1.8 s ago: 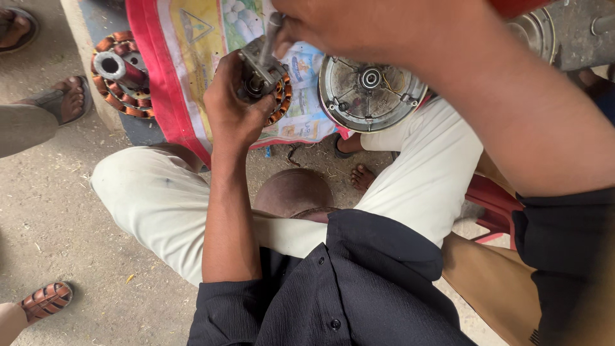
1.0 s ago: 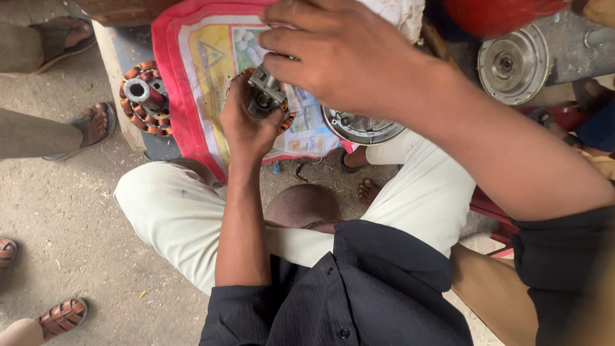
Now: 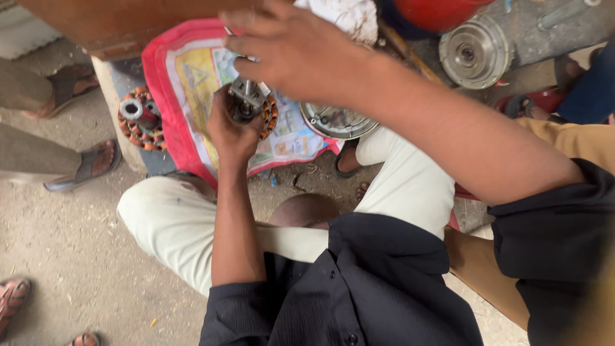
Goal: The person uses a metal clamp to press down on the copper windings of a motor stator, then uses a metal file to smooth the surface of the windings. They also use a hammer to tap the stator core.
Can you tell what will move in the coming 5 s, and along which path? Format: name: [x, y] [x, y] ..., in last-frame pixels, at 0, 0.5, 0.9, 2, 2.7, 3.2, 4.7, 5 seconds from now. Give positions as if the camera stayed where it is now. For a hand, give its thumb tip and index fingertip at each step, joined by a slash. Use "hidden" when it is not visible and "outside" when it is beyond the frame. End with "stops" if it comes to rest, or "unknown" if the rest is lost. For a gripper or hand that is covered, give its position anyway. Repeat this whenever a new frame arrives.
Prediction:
copper-wound stator with brass-coloured shaft: [254, 114] [253, 116] [253, 119] [250, 109] [249, 113] [251, 115] [244, 109] [243, 107]
right hand: [266, 74]/[240, 56] [251, 67]/[243, 32] [255, 89]/[247, 79] [265, 68]/[253, 61] [238, 52]/[225, 33] [242, 70]/[246, 56] [260, 69]/[258, 62] [257, 72]/[255, 59]

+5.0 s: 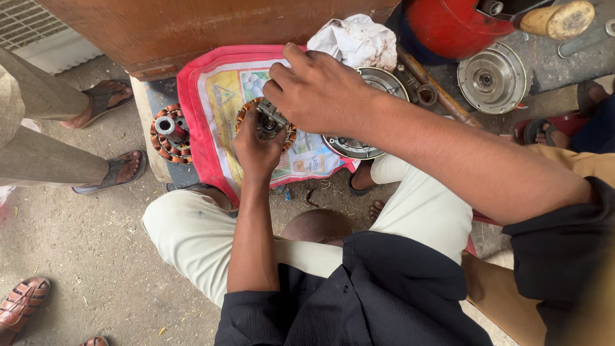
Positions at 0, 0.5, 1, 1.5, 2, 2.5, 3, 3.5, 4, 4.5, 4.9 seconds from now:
metal bearing puller clamp: [272, 113] [268, 126] [271, 128] [283, 134] [286, 136] [291, 140] [287, 128] [288, 128] [292, 128] [275, 120] [230, 120]
copper-wound stator with brass-coloured shaft: [268, 128] [251, 126] [232, 130] [244, 132] [246, 132] [254, 126] [252, 123] [243, 118] [239, 117] [246, 126] [264, 127]
left hand: [285, 124]/[257, 100] [286, 117]/[267, 95] [298, 121]/[266, 111] [301, 134]/[280, 118] [303, 137]/[284, 119] [311, 140]/[289, 122] [301, 130]/[285, 112] [300, 130]/[285, 108] [299, 121]/[286, 110] [290, 117]/[270, 102] [256, 102]/[237, 101]
right hand: [287, 99]/[286, 87] [280, 127]/[278, 117] [272, 124]/[281, 133] [325, 156]/[299, 139] [322, 139]/[303, 126] [309, 154]/[317, 158] [299, 133]/[309, 107] [325, 150]/[308, 131] [332, 123]/[331, 126] [321, 150]/[331, 107] [284, 159]/[287, 123]

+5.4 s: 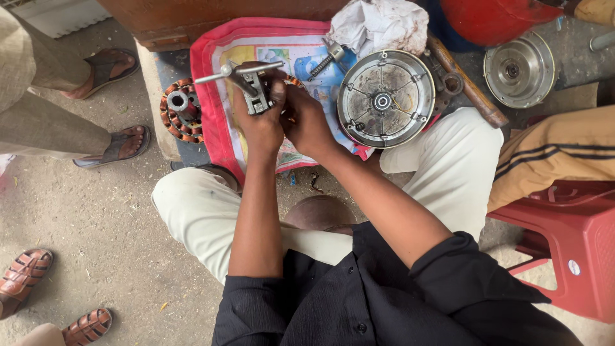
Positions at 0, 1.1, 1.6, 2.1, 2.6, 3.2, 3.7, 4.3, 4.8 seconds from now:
metal bearing puller clamp: [253, 91] [185, 106] [218, 89] [229, 79] [239, 80] stops
copper-wound stator with brass-coloured shaft: [290, 98] [287, 99] [287, 99] [287, 99] [287, 99] [291, 97] [292, 97] [302, 109] [358, 191]
small ball bearing: hidden [258, 100] [397, 98] [387, 116] [375, 120] stops
flat metal file with wooden handle: [594, 10] [594, 10] [594, 10] [594, 10] [594, 10] hidden hidden [556, 179] [505, 160]
left hand: [282, 82]/[269, 73] [174, 119]/[174, 45] [240, 98]/[210, 83] [244, 104]/[211, 73] [246, 109]/[224, 76] [289, 125]/[268, 76] [279, 92]/[273, 92] [277, 94]/[282, 95] [327, 152]/[345, 157]
right hand: [274, 107]/[266, 79] [259, 109]/[262, 73] [385, 104]/[397, 79] [384, 123]/[392, 101] [384, 126]/[394, 105] [592, 16]/[563, 24] unknown

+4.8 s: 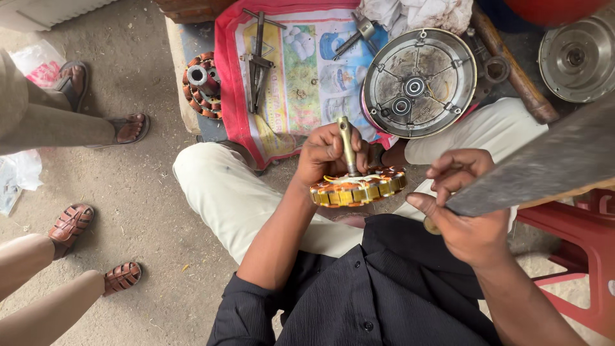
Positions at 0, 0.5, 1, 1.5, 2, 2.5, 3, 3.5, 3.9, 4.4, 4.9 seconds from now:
copper-wound stator with brass-coloured shaft: [357, 185] [360, 176] [360, 168] [294, 101] [255, 102] [239, 112] [249, 105] [238, 102] [229, 97] [234, 74] [204, 75]
flat metal file with wooden handle: [533, 165] [462, 89] [342, 109] [478, 100] [369, 150] [333, 136] [349, 135] [331, 130] [336, 122] [326, 78] [260, 85]
left hand: [336, 138]/[356, 145] [341, 128]/[366, 134] [324, 163]/[356, 150] [280, 93]/[300, 71] [287, 116]/[252, 58] [299, 144]/[241, 70] [313, 144]/[247, 72] [306, 136]/[241, 65] [295, 125]/[231, 67] [245, 70]/[228, 36] [213, 62]/[200, 45]
right hand: [413, 197]/[438, 201] [391, 187]/[407, 177] [382, 185]/[391, 167] [444, 199]/[446, 182] [399, 191]/[418, 147] [378, 184]/[384, 143] [380, 182]/[384, 159] [374, 182]/[381, 133] [365, 172]/[377, 122] [343, 143]/[362, 88] [303, 131]/[294, 87]

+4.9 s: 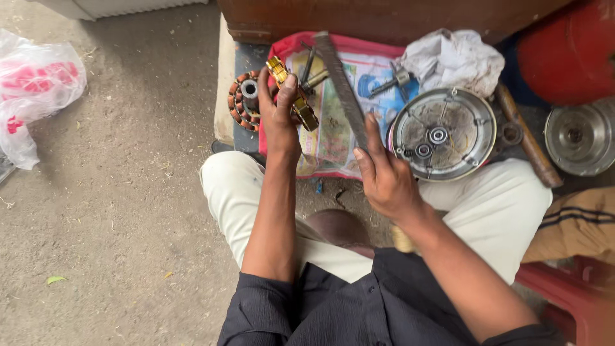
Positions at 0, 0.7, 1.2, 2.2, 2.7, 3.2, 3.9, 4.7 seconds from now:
flat metal file with wooden handle: [352, 111] [351, 122] [346, 122] [357, 113] [337, 122] [334, 123] [336, 126] [331, 130]
left hand: [288, 83]/[270, 65] [290, 80]/[280, 61] [295, 84]/[277, 57] [293, 90]/[271, 52] [298, 97]/[271, 53] [304, 106]/[264, 49] [303, 118]/[258, 52] [312, 127]/[260, 58]
right hand: [356, 156]/[366, 116] [354, 159]/[365, 125] [352, 157]/[362, 119] [355, 155]/[368, 120] [351, 160]/[359, 122] [351, 162]/[359, 127] [350, 162]/[358, 129] [347, 165]/[356, 133]

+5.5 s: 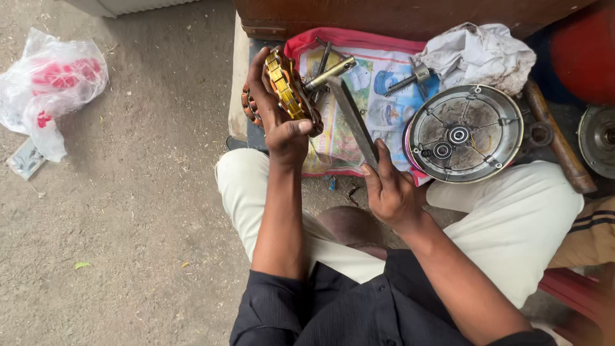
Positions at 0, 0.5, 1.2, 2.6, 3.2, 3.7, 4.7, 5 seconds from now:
copper-wound stator with brass-coloured shaft: [292, 89] [292, 90] [291, 93] [337, 113] [362, 125] [306, 104] [311, 112] [314, 112]
flat metal file with wooden handle: [359, 130] [346, 131] [356, 131] [420, 79] [465, 71] [382, 115] [342, 127] [344, 128]
left hand: [308, 119]/[264, 50] [294, 118]/[268, 49] [295, 122]/[264, 49] [284, 110]/[327, 70] [307, 95]/[369, 87] [263, 82]/[315, 81] [277, 79]/[324, 94] [279, 78]/[323, 91]
right hand: [362, 166]/[374, 135] [361, 164]/[370, 133] [361, 163]/[371, 134] [386, 98]/[400, 92] [409, 108]/[425, 94] [385, 154]/[402, 116] [370, 170]/[362, 131] [373, 171]/[365, 135]

